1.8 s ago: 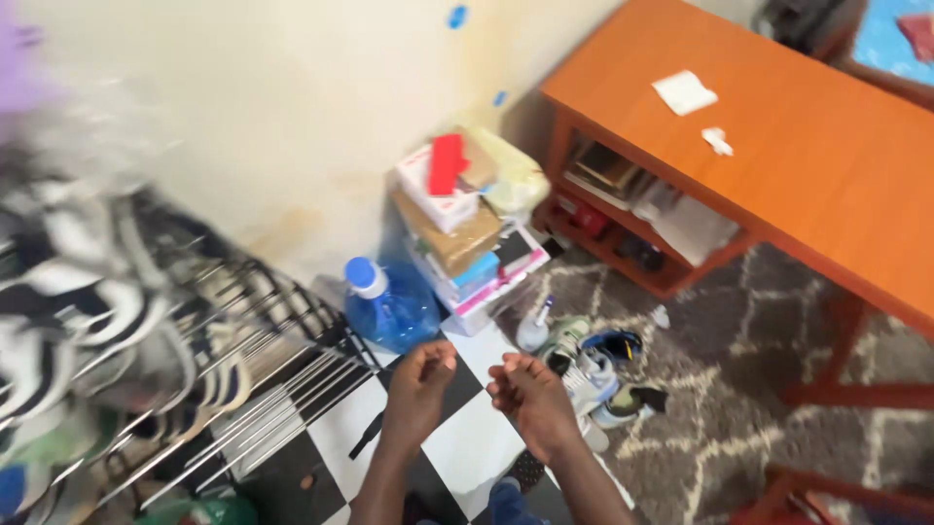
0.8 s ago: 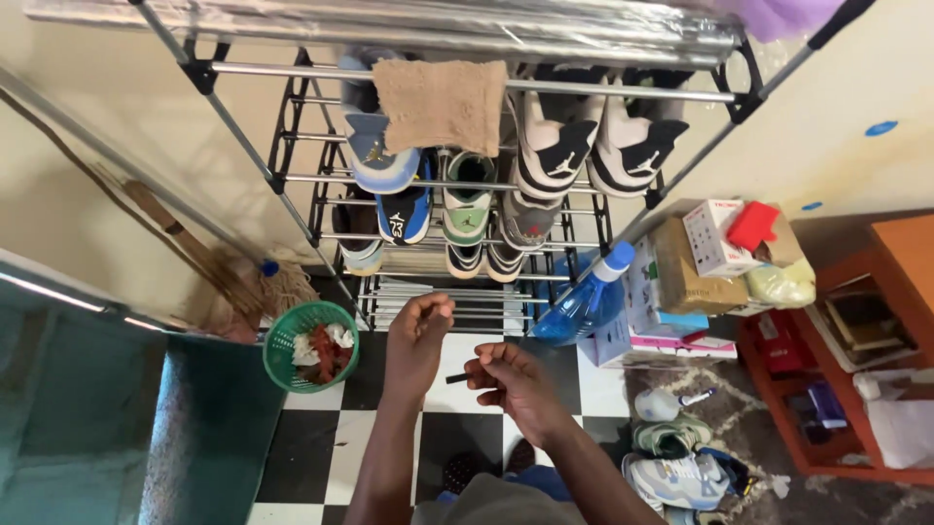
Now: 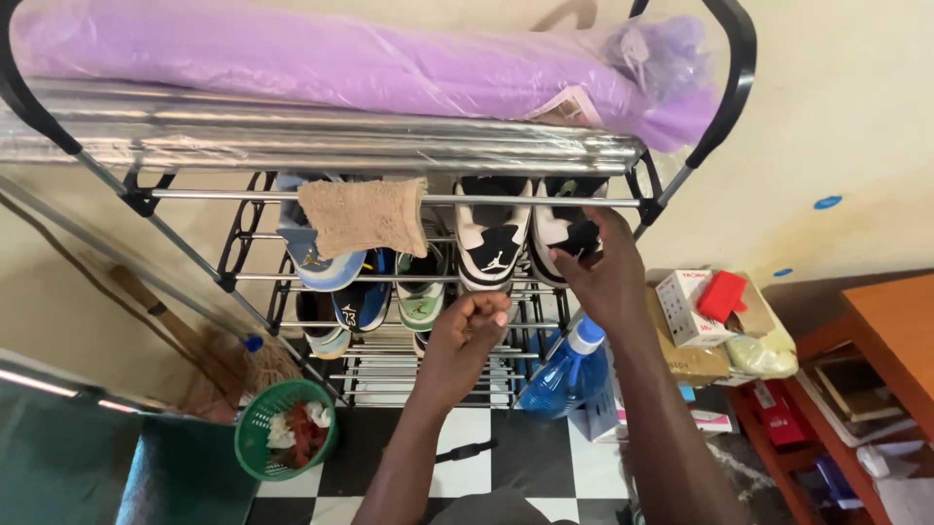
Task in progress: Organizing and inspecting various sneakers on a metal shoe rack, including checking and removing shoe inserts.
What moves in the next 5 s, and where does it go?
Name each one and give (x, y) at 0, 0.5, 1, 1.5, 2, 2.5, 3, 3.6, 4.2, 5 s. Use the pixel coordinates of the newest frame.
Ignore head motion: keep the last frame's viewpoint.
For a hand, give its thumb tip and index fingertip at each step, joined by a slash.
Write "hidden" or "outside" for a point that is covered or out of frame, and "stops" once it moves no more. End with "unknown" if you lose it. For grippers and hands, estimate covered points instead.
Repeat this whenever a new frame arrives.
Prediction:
white and black sneaker: (566, 229) (578, 260) (576, 317) (585, 413) (542, 383) (554, 398) (604, 417) (534, 386) (558, 394) (524, 384)
green perforated shoe insert: hidden (580, 233) (601, 313) hidden hidden hidden hidden (619, 472) (617, 478) (759, 466)
left hand: (504, 318)/(507, 306) (508, 292)/(492, 264) (503, 323)/(538, 329) (550, 412)/(559, 393) (531, 435)/(523, 374) (544, 450)/(536, 383) (591, 453)/(568, 365) (525, 411)/(496, 352) (540, 414)/(518, 358) (502, 399)/(494, 354)
right hand: (556, 249)/(589, 206) (568, 284)/(598, 272) (593, 376)/(631, 375) (626, 497)/(623, 524) (602, 483)/(598, 454) (588, 501)/(587, 457) (600, 484)/(604, 462) (660, 496)/(655, 484) (630, 502)/(641, 473) (746, 502)/(730, 461)

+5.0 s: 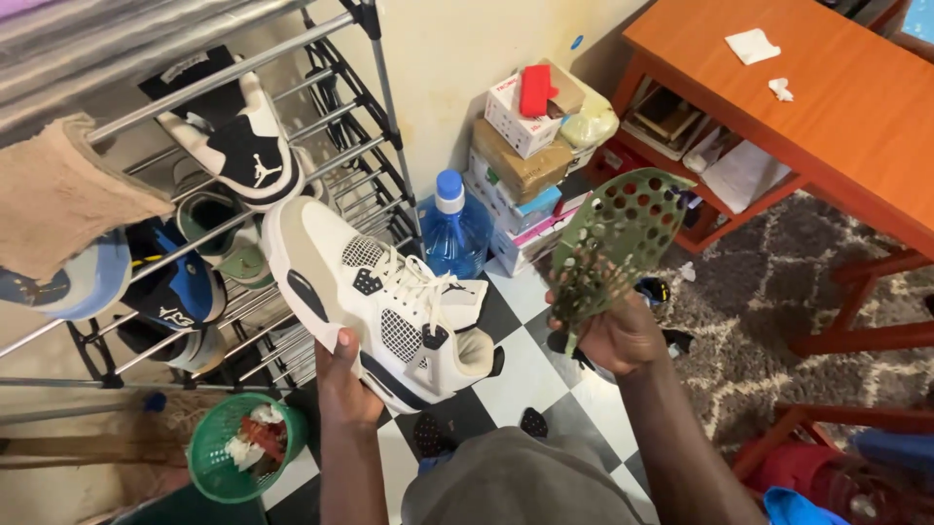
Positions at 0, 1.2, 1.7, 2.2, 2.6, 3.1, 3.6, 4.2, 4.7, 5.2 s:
white and black sneaker: (376, 303) (429, 303) (495, 286) (540, 297) (552, 297) (567, 304) (636, 354) (676, 355) (662, 313) (662, 313)
green perforated shoe insert: (616, 245) (565, 240) (605, 278) (582, 345) (537, 303) stops
left hand: (350, 333)/(339, 292) (410, 310)/(411, 274) (492, 261)/(489, 250) (540, 264)/(532, 266) (558, 269)/(550, 270) (585, 270)/(574, 275) (632, 314)/(622, 325) (642, 320)/(634, 328) (645, 310)/(640, 315) (635, 301)/(631, 308)
right hand: (593, 288)/(573, 261) (602, 305)/(635, 253) (687, 276)/(679, 271) (610, 323)/(613, 321) (588, 294)/(608, 294) (604, 317)/(593, 323) (664, 351)/(647, 349) (680, 359)/(680, 356) (661, 352)/(654, 349) (628, 359)/(626, 359)

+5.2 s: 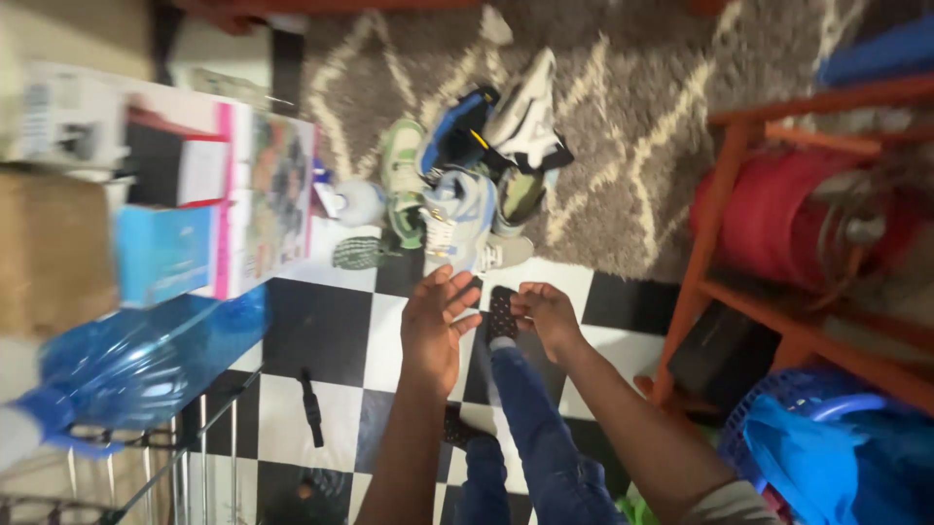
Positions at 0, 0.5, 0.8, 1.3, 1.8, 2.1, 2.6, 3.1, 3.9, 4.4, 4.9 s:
left hand: (441, 280)/(450, 269) outside outside outside outside outside outside outside outside outside outside
right hand: (522, 294)/(518, 292) (253, 470)/(257, 454) outside outside outside outside outside outside outside outside outside

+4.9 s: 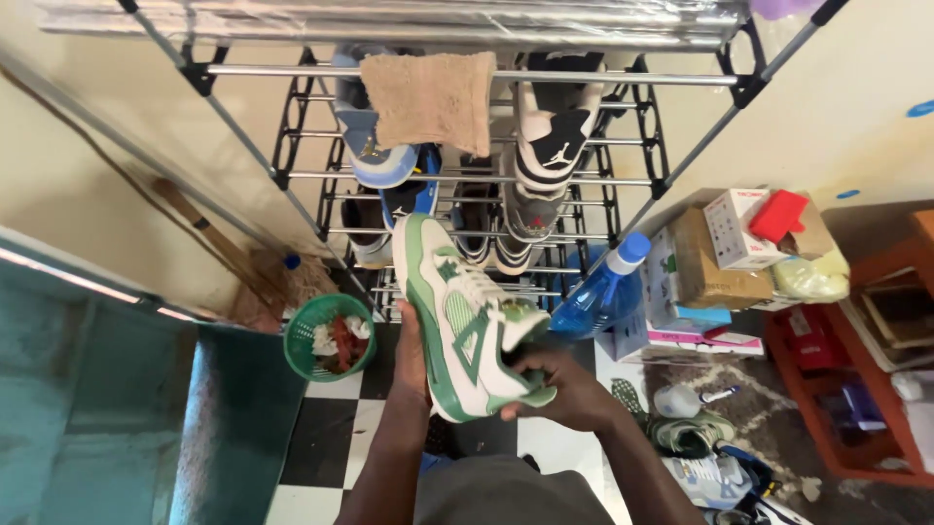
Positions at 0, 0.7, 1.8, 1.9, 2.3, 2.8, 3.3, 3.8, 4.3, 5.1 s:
green and white sneaker: (464, 321) (471, 221) (447, 195) stops
navy and cream sneaker: (511, 254) (511, 254) (511, 254) (508, 257) (522, 295) (495, 323) (506, 294) (426, 308) (387, 288) (362, 291)
left hand: (400, 303)/(455, 282) (416, 292)/(430, 284) (393, 298)/(406, 292) (386, 296)/(398, 293) (422, 296)/(434, 294) (405, 272)/(450, 254) (447, 303)/(440, 225) (332, 294)/(360, 229) (297, 273)/(317, 215) (293, 233)/(331, 231)
right hand: (506, 421)/(505, 388) (455, 261)/(472, 238) (501, 262)/(506, 225) (494, 267)/(509, 250) (521, 317)/(536, 315) (546, 398)/(564, 373) (523, 330)/(555, 276) (512, 347)/(509, 329) (457, 335)/(468, 317) (419, 341)/(439, 328)

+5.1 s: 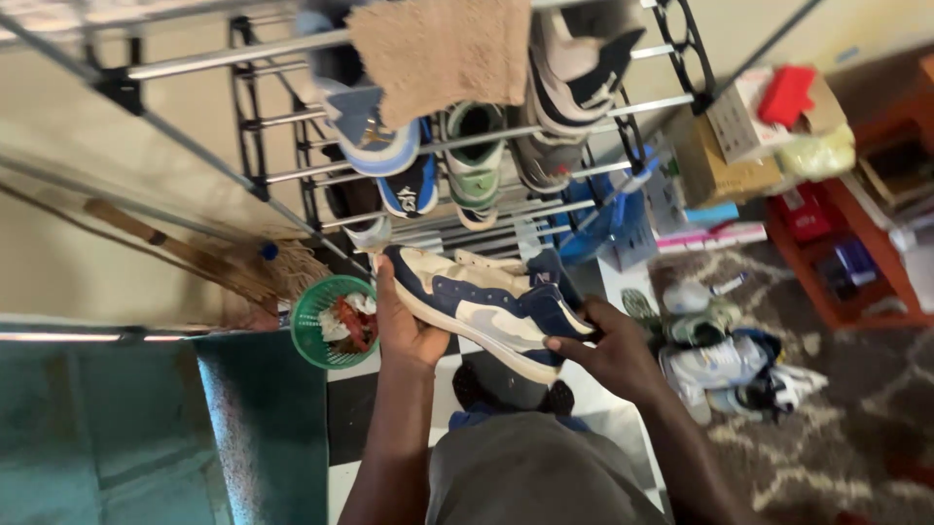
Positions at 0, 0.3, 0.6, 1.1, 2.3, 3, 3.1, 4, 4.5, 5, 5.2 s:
navy and cream sneaker: (482, 309) (561, 300) (631, 340) (716, 387) (798, 495) (795, 464) (793, 438) stops
left hand: (382, 262)/(414, 247) (474, 266)/(493, 254) (554, 286)/(562, 278) (754, 389)/(743, 372) (906, 454)/(887, 443) (857, 443)/(840, 438) (854, 441)/(839, 435) (884, 382)/(861, 376) (808, 341)/(785, 332) (687, 351)/(668, 329) (655, 369)/(616, 338)
right hand: (549, 345)/(562, 325) (599, 320)/(591, 336) (645, 334)/(643, 337) (770, 419)/(761, 418) (860, 512)/(840, 511) (809, 475)/(804, 468) (772, 470)/(768, 466) (857, 434)/(851, 431) (857, 351)/(851, 338) (716, 377)/(687, 364) (700, 390)/(647, 359)

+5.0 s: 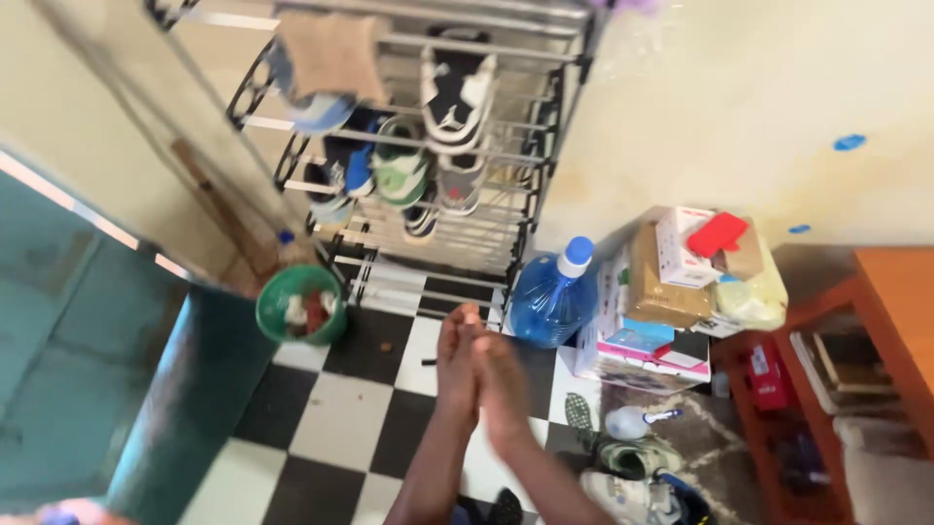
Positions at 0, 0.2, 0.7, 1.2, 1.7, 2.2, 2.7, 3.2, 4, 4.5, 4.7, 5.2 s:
green and white sneaker: (400, 163) (400, 163) (400, 163) (400, 163) (400, 163) (426, 136) (433, 161) (430, 217) (443, 220) (421, 214) (419, 221) (439, 232)
left hand: (468, 321)/(473, 311) (432, 324)/(427, 302) (394, 283)/(376, 237) (330, 232)/(345, 196) (392, 230)/(393, 230) (382, 181)/(396, 187) (392, 199)/(399, 209) (405, 229)/(423, 229) (396, 192)/(402, 213) (374, 208)/(388, 193) (378, 216)/(372, 208) (370, 210)/(385, 184)
right hand: (480, 351)/(469, 341) (443, 336)/(432, 316) (391, 255)/(364, 251) (344, 216)/(337, 208) (393, 172)/(421, 154) (418, 156)/(429, 134) (420, 204)/(429, 184) (377, 254)/(405, 228) (479, 243)/(457, 234) (467, 226)/(434, 217) (460, 233)/(438, 226) (468, 236)/(439, 227)

